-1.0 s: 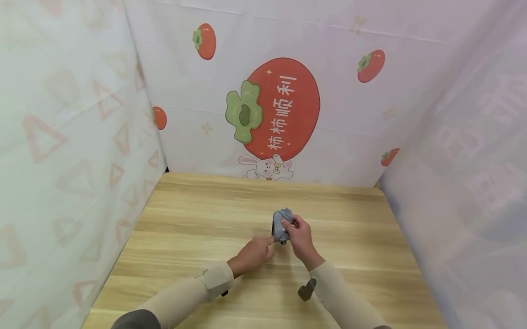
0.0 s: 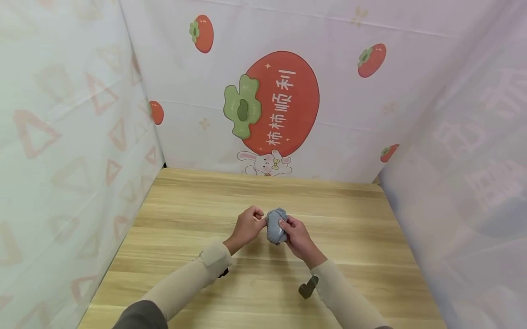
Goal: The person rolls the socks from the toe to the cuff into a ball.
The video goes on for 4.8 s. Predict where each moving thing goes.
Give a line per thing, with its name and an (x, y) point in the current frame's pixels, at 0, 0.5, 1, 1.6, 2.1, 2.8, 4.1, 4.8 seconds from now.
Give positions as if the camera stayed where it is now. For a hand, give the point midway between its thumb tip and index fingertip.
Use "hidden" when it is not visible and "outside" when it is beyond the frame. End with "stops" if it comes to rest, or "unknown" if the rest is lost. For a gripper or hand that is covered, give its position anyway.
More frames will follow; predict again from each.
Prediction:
left hand: (266, 220) (270, 219) (268, 218) (265, 216) (267, 215) (267, 214) (272, 221) (275, 236)

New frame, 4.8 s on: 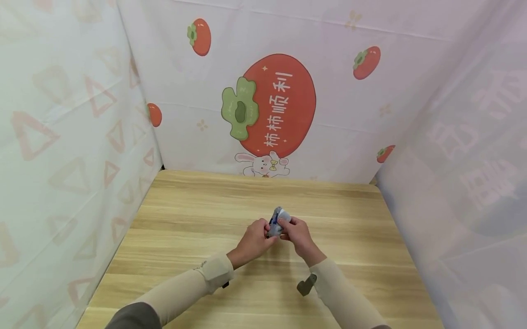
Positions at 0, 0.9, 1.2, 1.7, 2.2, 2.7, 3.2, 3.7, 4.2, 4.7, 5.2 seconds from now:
blue-gray sock bundle: (278, 222) (278, 222) (278, 224) (276, 224) (279, 222) (280, 223) (279, 224) (276, 227) (276, 228) (269, 233) (270, 231)
left hand: (273, 236) (269, 237) (266, 238) (262, 232) (269, 237) (270, 240) (270, 228) (268, 216) (267, 220) (259, 225) (258, 222)
right hand: (279, 221) (279, 222) (280, 222) (279, 222) (282, 220) (279, 223) (279, 223) (274, 224) (272, 228) (267, 233) (268, 231)

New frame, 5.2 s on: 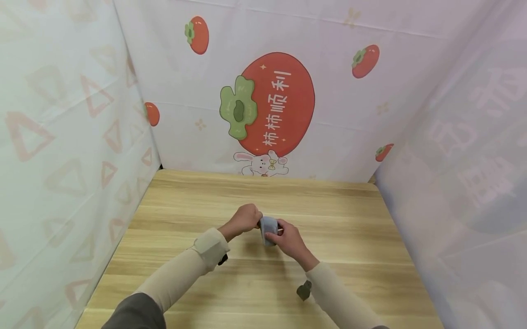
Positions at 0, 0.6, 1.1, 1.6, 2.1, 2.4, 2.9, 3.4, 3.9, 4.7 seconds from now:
blue-gray sock bundle: (269, 230) (272, 230) (278, 223) (282, 219) (281, 222) (280, 229) (277, 224) (274, 229) (268, 244) (266, 252)
left hand: (257, 221) (264, 217) (268, 231) (271, 233) (268, 235) (263, 242) (271, 229) (269, 234) (263, 252) (258, 259)
right hand: (267, 231) (269, 229) (273, 223) (280, 217) (280, 219) (278, 225) (275, 221) (274, 224) (270, 239) (268, 246)

